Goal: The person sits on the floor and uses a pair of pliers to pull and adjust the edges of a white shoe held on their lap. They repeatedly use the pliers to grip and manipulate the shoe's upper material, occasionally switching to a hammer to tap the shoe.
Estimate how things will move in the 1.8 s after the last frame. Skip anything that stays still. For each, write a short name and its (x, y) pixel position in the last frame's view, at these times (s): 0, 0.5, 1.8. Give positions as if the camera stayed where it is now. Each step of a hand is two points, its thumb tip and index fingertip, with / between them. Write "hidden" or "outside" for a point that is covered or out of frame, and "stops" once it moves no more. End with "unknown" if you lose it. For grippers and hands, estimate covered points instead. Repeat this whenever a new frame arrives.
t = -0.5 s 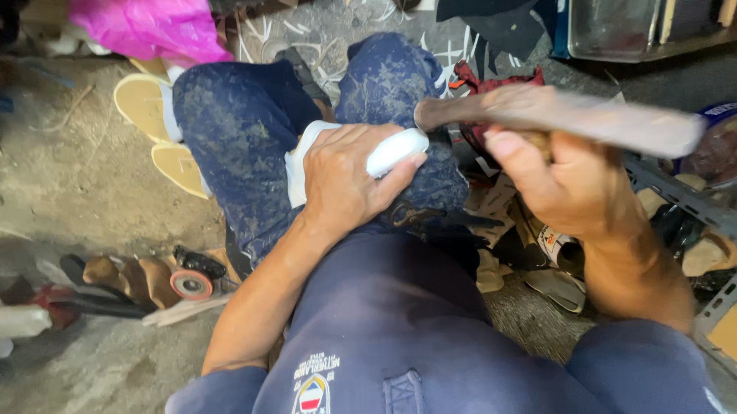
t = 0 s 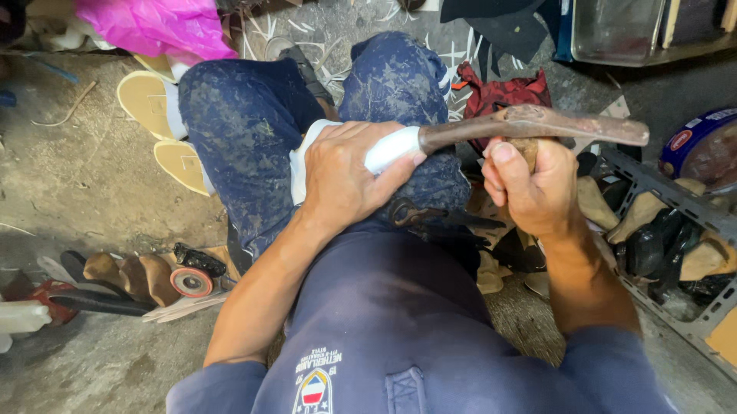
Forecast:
white shoe: (382, 149) (372, 202) (353, 188)
metal hammer with wooden handle: (527, 127) (553, 171) (517, 166)
left hand: (415, 160)/(404, 133) (413, 220)/(398, 182) (383, 197)/(376, 164)
right hand: (490, 147)/(494, 199) (518, 185)/(514, 173) (478, 193)/(476, 175)

